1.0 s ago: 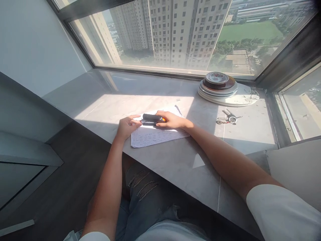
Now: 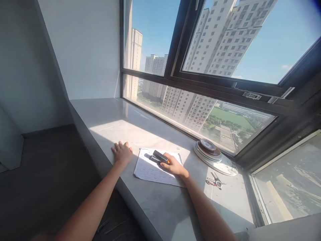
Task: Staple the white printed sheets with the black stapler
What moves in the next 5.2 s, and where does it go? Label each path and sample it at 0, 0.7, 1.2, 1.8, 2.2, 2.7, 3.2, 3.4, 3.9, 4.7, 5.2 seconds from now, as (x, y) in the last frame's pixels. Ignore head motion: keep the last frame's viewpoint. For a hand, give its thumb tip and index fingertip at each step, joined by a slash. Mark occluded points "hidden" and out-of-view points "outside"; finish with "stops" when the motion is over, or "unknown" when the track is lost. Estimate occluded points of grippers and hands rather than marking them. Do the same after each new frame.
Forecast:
black stapler: (160, 159) (160, 160) (160, 160) (160, 160) (160, 160) (160, 160) (160, 160) (161, 159) (173, 150) (191, 164) (190, 165)
left hand: (129, 149)/(127, 145) (124, 151)/(126, 146) (114, 154)/(120, 147) (114, 154)/(120, 147) (113, 152)/(120, 147) (116, 151)/(121, 149) (150, 162)/(150, 156) stops
right hand: (161, 164)/(164, 164) (168, 152)/(166, 149) (143, 148)/(140, 143) (170, 153)/(167, 151) (170, 152)/(167, 151) (164, 155)/(166, 160) (166, 149)/(167, 157) (155, 157)/(159, 157) (173, 152)/(173, 151) (188, 164)/(189, 163) (179, 154)/(186, 162)

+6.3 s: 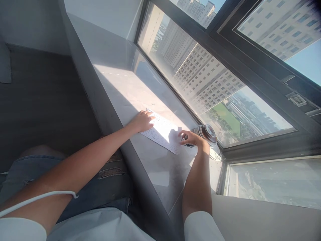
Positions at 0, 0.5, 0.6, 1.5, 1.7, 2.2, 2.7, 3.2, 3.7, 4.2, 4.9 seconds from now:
black stapler: (187, 140) (187, 140) (187, 140) (187, 140) (187, 140) (187, 140) (187, 140) (187, 140) (187, 140) (186, 139) (177, 118)
white printed sheets: (162, 132) (162, 131) (162, 131) (162, 131) (162, 132) (163, 138) (163, 141) (162, 139) (163, 139) (161, 133) (161, 133)
left hand: (153, 124)/(155, 118) (152, 123)/(154, 117) (152, 123)/(154, 117) (152, 125)/(154, 120) (152, 126)/(154, 122) (153, 129)/(155, 128) (153, 128)/(154, 130) (152, 126)/(154, 128) (153, 126)/(154, 128) (149, 122)/(152, 120) (147, 121)/(151, 119)
right hand: (181, 144)/(179, 137) (181, 143)/(178, 137) (181, 143)/(178, 137) (182, 144)/(179, 139) (182, 144)/(180, 139) (185, 125)/(184, 135) (182, 128)/(182, 135) (180, 126)/(180, 134) (179, 125)/(178, 134) (190, 136)/(188, 140) (179, 118)/(178, 120)

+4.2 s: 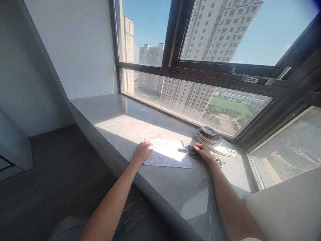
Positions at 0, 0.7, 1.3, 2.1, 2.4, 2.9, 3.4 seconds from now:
black stapler: (192, 150) (173, 136) (160, 147) (159, 144) (156, 145) (153, 147) (159, 148)
left hand: (152, 150)/(154, 146) (150, 149)/(153, 146) (148, 141)/(151, 144) unknown
right hand: (192, 146)/(194, 149) (173, 137)/(174, 137) (170, 141)/(166, 145) (164, 148)/(159, 146) (161, 150)/(154, 146) (157, 152)/(151, 149) (163, 151)/(161, 148)

